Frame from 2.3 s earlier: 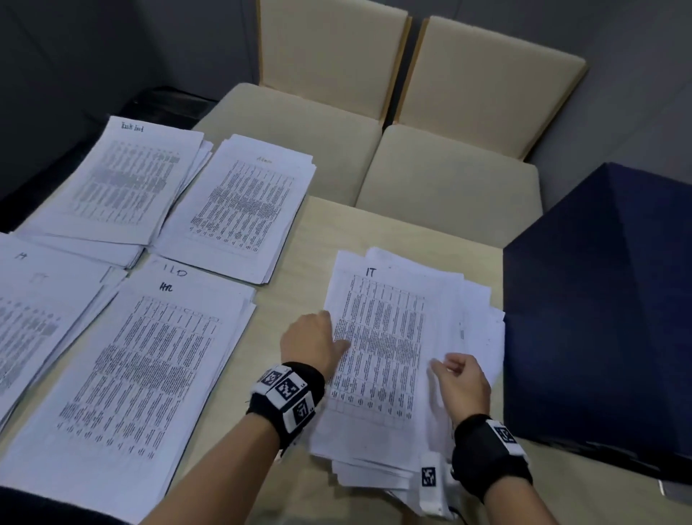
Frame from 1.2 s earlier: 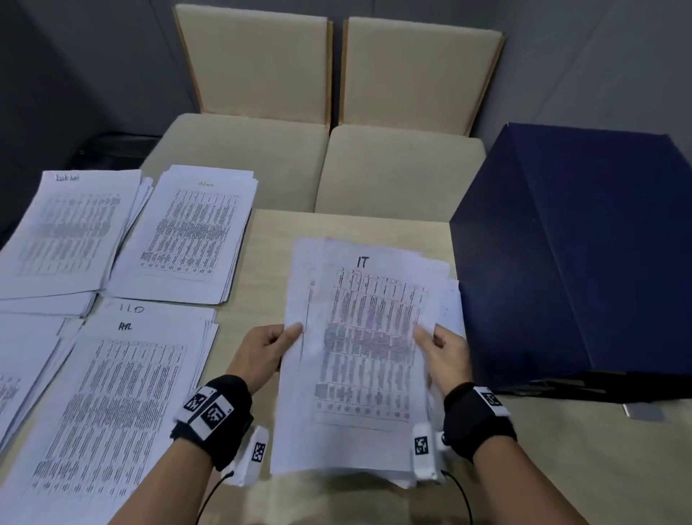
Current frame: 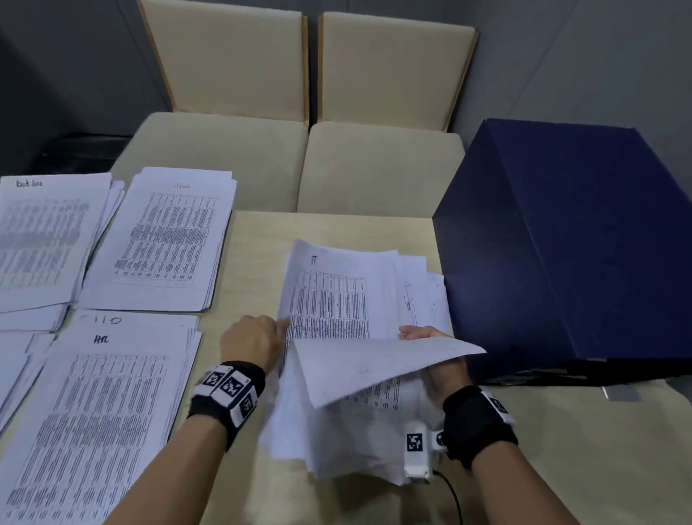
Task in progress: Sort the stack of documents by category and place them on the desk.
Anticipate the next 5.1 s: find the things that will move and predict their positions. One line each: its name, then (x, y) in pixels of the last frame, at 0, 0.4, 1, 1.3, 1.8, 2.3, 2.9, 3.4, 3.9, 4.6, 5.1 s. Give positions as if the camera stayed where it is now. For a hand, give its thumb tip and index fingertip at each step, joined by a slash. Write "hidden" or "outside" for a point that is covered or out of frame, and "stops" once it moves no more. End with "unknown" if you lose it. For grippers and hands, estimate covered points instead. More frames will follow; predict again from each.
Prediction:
batch of printed sheets marked IT: (368, 384) (365, 367) (364, 371) (360, 364) (365, 373) (361, 365) (364, 375) (362, 373) (362, 374) (366, 376) (366, 350)
left hand: (286, 315)/(268, 337) (297, 334)/(307, 336) (286, 319)/(270, 338) (285, 335)/(302, 334) (288, 315)/(277, 343) (291, 342)/(308, 334) (278, 328)/(271, 344) (300, 334)/(269, 330) (257, 321)/(275, 312) (279, 338)/(286, 343) (309, 334)/(317, 324)
right hand: (409, 342)/(407, 344) (398, 331)/(397, 324) (415, 335)/(413, 326) (405, 334)/(403, 325) (414, 341)/(410, 331) (408, 327)/(403, 325) (411, 338)/(407, 331) (408, 340)/(408, 336) (413, 352)/(414, 344) (413, 347)/(413, 340) (416, 289)/(415, 284)

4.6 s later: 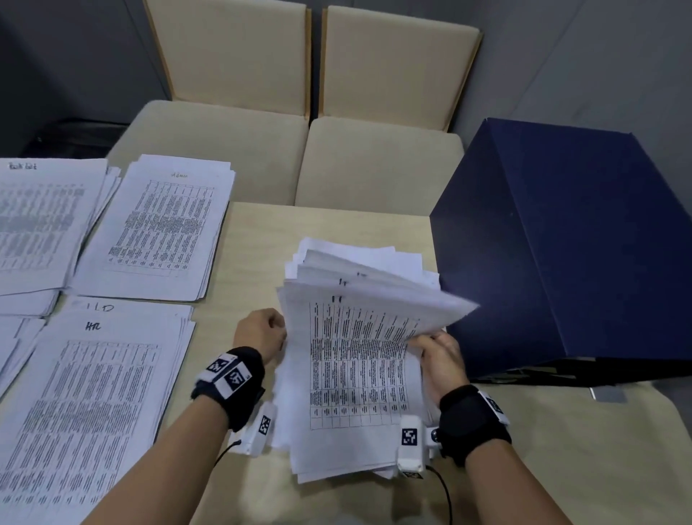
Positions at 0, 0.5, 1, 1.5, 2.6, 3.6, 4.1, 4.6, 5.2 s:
batch of printed sheets marked IT: (359, 368) (361, 344) (356, 293) (258, 283) outside outside stops
batch of printed sheets marked HR: hidden (341, 373) (341, 373) (341, 373) (341, 373) (341, 373) (355, 359) (338, 385) (337, 360)
left hand: (273, 330)/(280, 336) (304, 326)/(311, 316) (323, 292)/(316, 292) (258, 306)/(266, 304) outside (299, 335)/(283, 323) (271, 319)/(261, 336) (271, 315)/(252, 335) (272, 321)/(256, 342)
right hand: (406, 343)/(407, 336) (412, 285)/(411, 279) (393, 306)/(401, 290) (378, 298)/(372, 293) (345, 383)/(344, 370) (390, 339)/(407, 330) (420, 349)/(419, 356) (406, 347)/(401, 347) (398, 345)/(396, 337)

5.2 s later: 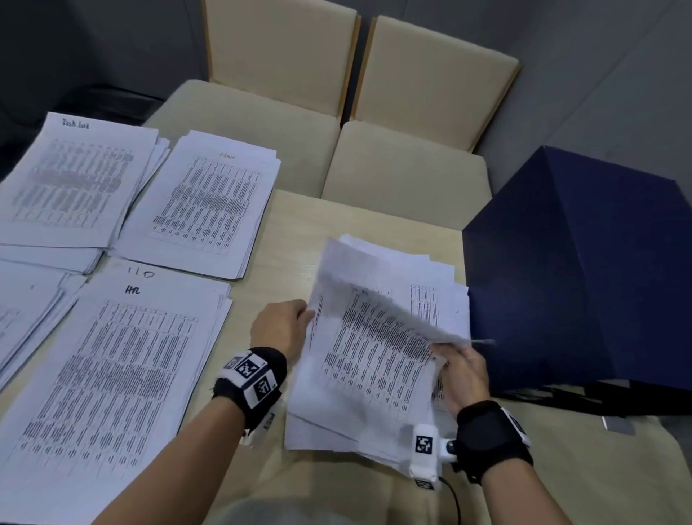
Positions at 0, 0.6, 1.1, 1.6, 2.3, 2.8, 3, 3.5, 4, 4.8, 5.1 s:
batch of printed sheets marked HR: (373, 355) (380, 371) (376, 377) (391, 392) (403, 375) (443, 233) (400, 258) (252, 220) (118, 368) (115, 390) (115, 390)
left hand: (312, 309)/(297, 327) (312, 309)/(306, 322) (310, 326)/(314, 325) (320, 332)/(336, 330) (327, 327)/(311, 317) (341, 245)/(337, 235) (333, 280)/(324, 265) (168, 228)/(164, 227) (3, 407)/(7, 430) (292, 310)/(282, 305) (332, 317)/(320, 314)
right hand: (430, 350)/(430, 341) (442, 342)/(442, 340) (438, 359)/(445, 351) (454, 366)/(449, 360) (457, 363)/(459, 359) (479, 255)/(480, 242) (424, 291)/(431, 275) (393, 336)/(395, 330) (399, 347)/(400, 340) (404, 342)/(428, 346) (413, 342)/(428, 343)

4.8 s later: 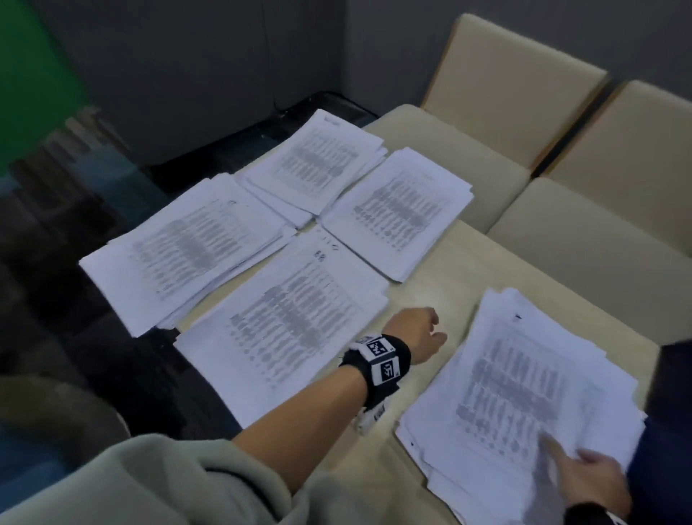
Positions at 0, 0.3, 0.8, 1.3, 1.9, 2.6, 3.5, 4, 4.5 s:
second batch of printed sheets marked IT: (510, 401) (510, 401) (541, 426) (538, 425) (530, 481) (516, 464) (526, 448) (510, 438) (492, 450)
left hand: (444, 332)/(433, 323) (476, 359)/(461, 349) (484, 375)/(459, 352) (494, 379)/(474, 365) (460, 355)/(453, 365) (463, 360)/(443, 350) (472, 400)/(468, 396) (451, 354)/(431, 362) (444, 366)/(456, 364)
right hand: (542, 428)/(567, 449) (553, 434)/(571, 446) (594, 477)/(625, 476) (583, 451)/(593, 446) (596, 499)/(601, 484) (591, 475)/(593, 461) (587, 450)/(587, 447) (586, 467)/(594, 460) (592, 471)/(601, 463)

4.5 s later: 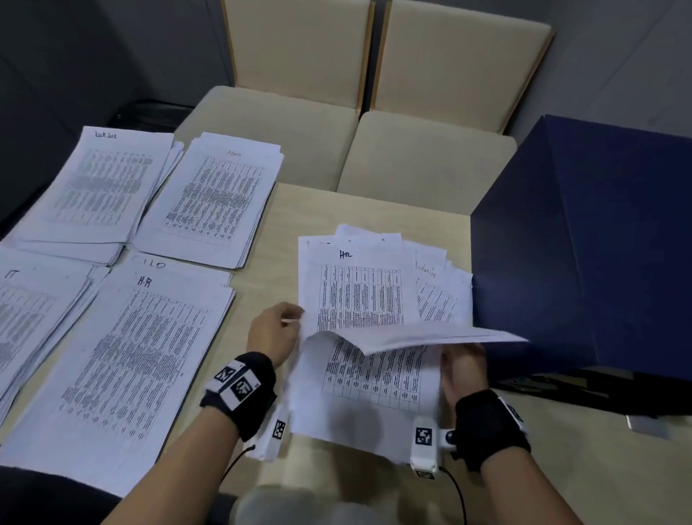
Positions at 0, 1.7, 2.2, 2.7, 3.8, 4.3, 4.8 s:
second batch of printed sheets marked IT: (376, 368) (245, 266) (12, 343) (26, 322) stops
second batch of printed sheets marked HR: (359, 298) (359, 298) (359, 298) (359, 298) (363, 341) (377, 369) (378, 342)
left hand: (298, 324)/(308, 317) (133, 308)/(148, 308) outside outside (310, 288)/(308, 305) (319, 294)/(311, 296) (315, 293)/(303, 286)
right hand: (441, 340)/(441, 331) (376, 337)/(380, 336) unknown

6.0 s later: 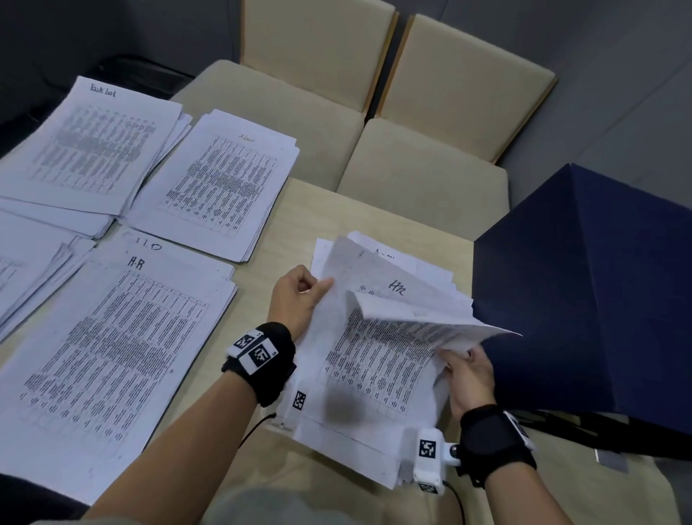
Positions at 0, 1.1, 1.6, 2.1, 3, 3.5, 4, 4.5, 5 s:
second batch of printed sheets marked HR: (376, 357) (385, 369) (456, 283) (426, 265) (146, 357) (122, 359) stops
batch of printed sheets marked Admin: (375, 373) (375, 373) (375, 373) (375, 373) (375, 373) (375, 373) (404, 351) (428, 348) (418, 368)
left hand: (331, 280)/(313, 292) (317, 318)/(326, 310) (384, 252)/(386, 261) (341, 288)/(343, 288) (63, 365)/(3, 360) (305, 327)/(296, 315) (341, 324)/(331, 322) (326, 294)/(312, 307) (327, 317)/(346, 316)
right hand: (437, 354)/(445, 342) (444, 338)/(437, 327) (499, 293)/(487, 271) (429, 316)/(430, 309) (413, 403)/(446, 404) (407, 399)/(425, 384) (434, 341)/(444, 347) (459, 359)/(474, 344) (436, 353)/(439, 348)

